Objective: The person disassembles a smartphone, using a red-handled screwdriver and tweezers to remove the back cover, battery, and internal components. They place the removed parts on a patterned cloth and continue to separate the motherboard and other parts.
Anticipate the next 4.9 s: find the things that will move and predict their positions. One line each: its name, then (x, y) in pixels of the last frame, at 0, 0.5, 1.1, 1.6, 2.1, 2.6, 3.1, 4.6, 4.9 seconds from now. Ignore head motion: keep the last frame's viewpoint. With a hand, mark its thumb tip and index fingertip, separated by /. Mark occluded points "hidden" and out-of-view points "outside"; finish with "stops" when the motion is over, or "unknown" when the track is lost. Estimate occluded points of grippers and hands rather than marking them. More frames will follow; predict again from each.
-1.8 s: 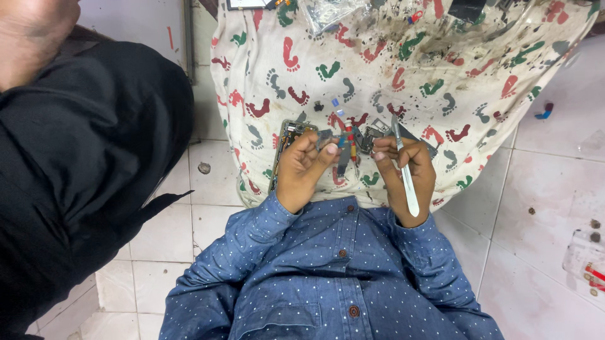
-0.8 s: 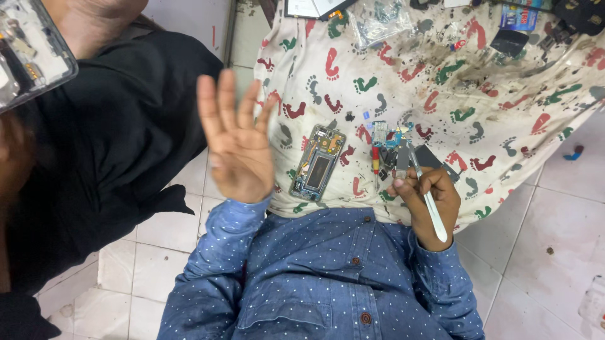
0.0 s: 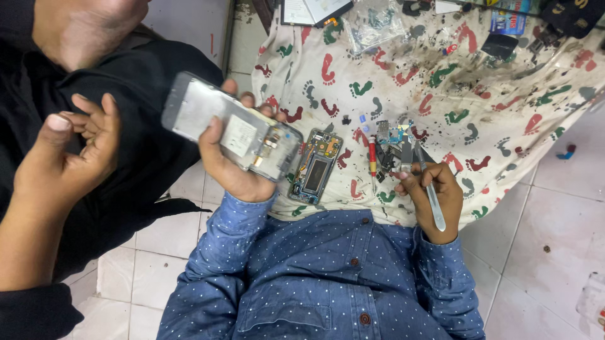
opened gray smartphone: (233, 127) (297, 143) (314, 152) (319, 154) (314, 155) (281, 144) (290, 146) (282, 144) (301, 150)
silver metal cover plate with label: (219, 121) (289, 138) (309, 147) (312, 150) (307, 150) (273, 139) (284, 142) (278, 141) (296, 147)
slim silver scalpel-like tool: (429, 187) (456, 185) (486, 180) (501, 182) (468, 187) (464, 178) (438, 192) hidden (446, 145)
small blue circuit board with flex cable: (399, 141) (419, 136) (446, 132) (450, 142) (448, 142) (446, 145) (412, 139) hidden hidden
left hand: (212, 124)/(232, 85) (286, 135)/(313, 110) (300, 142)/(340, 127) (307, 144)/(344, 133) (301, 144)/(337, 132) (266, 136)/(301, 118) (280, 135)/(310, 122) (264, 134)/(305, 120) (283, 141)/(325, 127)
right hand: (406, 176)/(423, 184) (433, 171)/(448, 179) (464, 165)/(479, 175) (477, 165)/(492, 175) (443, 170)/(461, 179) (464, 163)/(472, 158) (402, 172)/(424, 181) (455, 155)/(449, 137) (382, 168)/(388, 160)

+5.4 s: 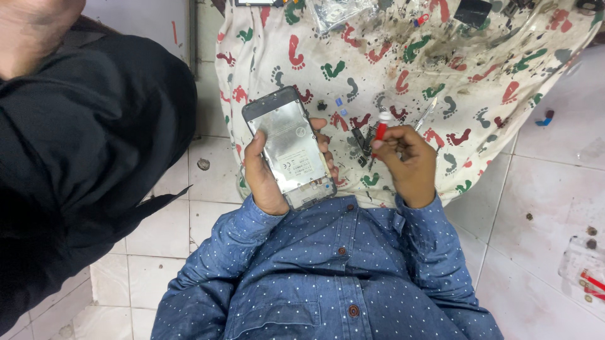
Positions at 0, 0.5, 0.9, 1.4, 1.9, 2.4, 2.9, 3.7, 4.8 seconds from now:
opened gray smartphone: (289, 148) (316, 162) (324, 170) (329, 174) (333, 178) (330, 177) (332, 181) (331, 184) (330, 179)
silver metal cover plate with label: (288, 145) (316, 161) (324, 171) (329, 175) (333, 179) (330, 178) (332, 182) (331, 184) (330, 178)
red-handled screwdriver: (379, 137) (417, 191) (413, 185) (410, 174) (380, 190) (391, 169) (392, 191) (389, 170) (394, 157)
left hand: (254, 132)/(320, 124) (287, 138)/(350, 142) (297, 147)/(360, 154) (297, 147)/(367, 159) (288, 149)/(353, 150) (285, 145)/(362, 164) (289, 146)/(362, 169) (290, 148)/(365, 175) (290, 144)/(358, 153)
right hand: (378, 144)/(383, 137) (401, 185)/(464, 198) (401, 177)/(460, 201) (398, 169)/(456, 190) (368, 196)/(404, 204) (380, 174)/(438, 179) (379, 183)/(413, 182) (379, 175)/(430, 176) (395, 162)/(440, 150)

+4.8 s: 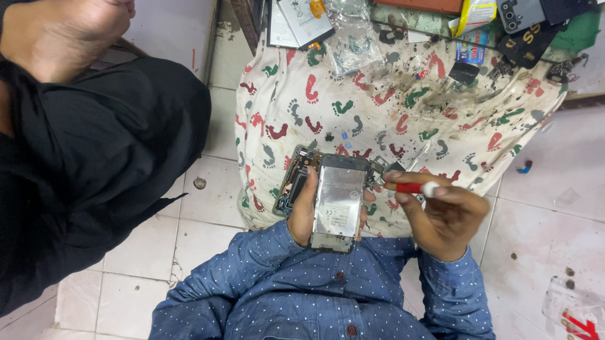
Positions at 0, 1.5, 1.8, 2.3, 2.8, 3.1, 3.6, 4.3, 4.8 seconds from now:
red-handled screwdriver: (404, 188) (400, 172) (413, 174) (422, 191) (405, 203) (395, 206) (397, 194) (424, 184) (410, 194)
left hand: (305, 167)/(365, 181) (306, 165)/(373, 197) (307, 167)/(372, 193) (308, 167)/(371, 193) (311, 169)/(368, 187) (314, 169)/(367, 184) (314, 168)/(370, 193) (316, 169)/(371, 190) (319, 172)/(370, 186)
right hand: (403, 192)/(445, 185) (413, 174)/(436, 151) (419, 179)/(453, 162) (416, 192)/(460, 200) (396, 203)/(432, 216) (391, 209)/(417, 212) (396, 199)/(433, 198) (426, 188)/(465, 179) (408, 198)/(449, 192)

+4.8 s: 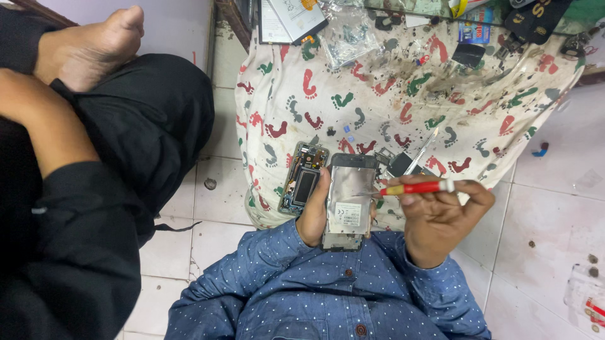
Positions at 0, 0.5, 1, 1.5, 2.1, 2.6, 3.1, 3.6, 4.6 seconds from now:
silver metal cover plate with label: (349, 200) (353, 202) (354, 203) (353, 202) (352, 206) stops
red-handled screwdriver: (412, 188) (385, 191) (387, 191) (388, 184) (385, 179) (392, 190) (376, 208) stops
left hand: (319, 168)/(372, 180) (322, 169)/(373, 179) (323, 170)/(373, 179) (330, 171)/(372, 179) (333, 175)/(375, 195) (327, 173)/(375, 190) (328, 178)/(356, 175) (328, 178)/(359, 177) (331, 181)/(361, 178)
right hand: (410, 191)/(453, 184) (380, 198)/(425, 197) (381, 197)/(428, 197) (381, 190)/(428, 190) (383, 186)/(424, 170) (387, 194)/(435, 189) (362, 209)/(393, 203) (370, 214)/(408, 219) (361, 212)/(411, 220)

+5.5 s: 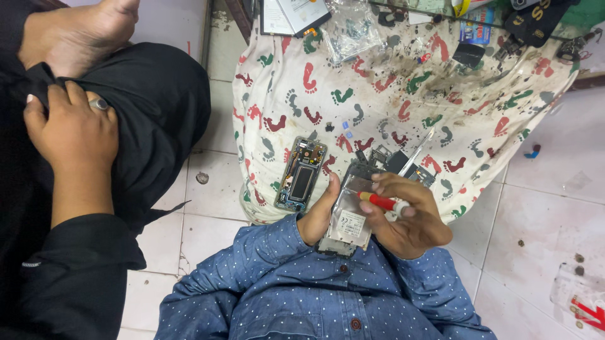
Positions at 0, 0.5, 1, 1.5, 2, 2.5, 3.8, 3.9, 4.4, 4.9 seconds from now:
red-handled screwdriver: (376, 200) (377, 194) (376, 201) (389, 196) (375, 199) (356, 225) (357, 215) (356, 218) (358, 213) (358, 218)
left hand: (333, 175)/(368, 195) (330, 173)/(366, 182) (331, 174)/(368, 188) (326, 167)/(378, 187) (329, 168)/(366, 179) (329, 169)/(364, 180) (327, 172)/(359, 183) (329, 170)/(362, 186) (329, 170)/(361, 176) (331, 167)/(367, 180)
right hand: (362, 207)/(407, 207) (367, 201)/(411, 211) (363, 207)/(410, 210) (388, 201)/(432, 196) (372, 209)/(408, 199) (351, 228)/(374, 233) (344, 228)/(377, 222) (347, 225)/(373, 228) (347, 231)/(376, 220) (352, 224)/(375, 225)

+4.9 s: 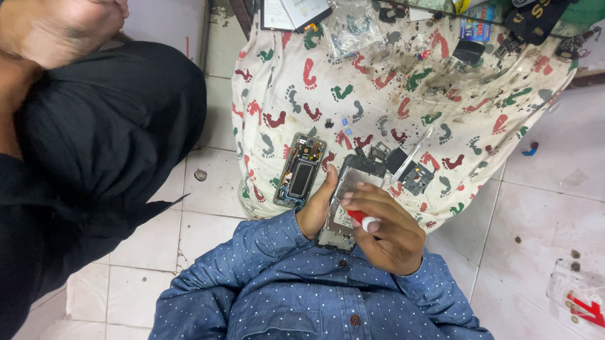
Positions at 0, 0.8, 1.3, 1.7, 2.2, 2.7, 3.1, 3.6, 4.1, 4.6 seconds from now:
opened gray smartphone: (352, 202) (351, 202) (351, 202) (351, 202) (351, 202) (351, 202) (350, 202) (347, 198) (340, 193) (338, 193)
silver metal cover plate with label: (352, 200) (351, 200) (351, 201) (351, 201) (351, 201) (351, 201) (350, 201) (348, 198) (391, 182) (417, 160)
red-handled screwdriver: (357, 216) (353, 209) (355, 206) (354, 203) (356, 198) (350, 202) (407, 189) (394, 179) (425, 164) (457, 167)
left hand: (330, 165)/(366, 178) (327, 166)/(362, 180) (329, 165)/(360, 175) (327, 165)/(356, 179) (326, 169)/(357, 175) (332, 169)/(358, 178) (340, 173)/(375, 189) (324, 165)/(370, 184) (310, 159)/(364, 183) (305, 156)/(368, 184)
right hand: (352, 222)/(374, 223) (346, 225)/(368, 215) (359, 212)/(370, 204) (357, 210)/(369, 198) (341, 213)/(374, 193) (348, 213)/(365, 199) (391, 196)/(439, 193) (374, 194)/(380, 188) (426, 176)/(424, 174) (442, 163)/(445, 163)

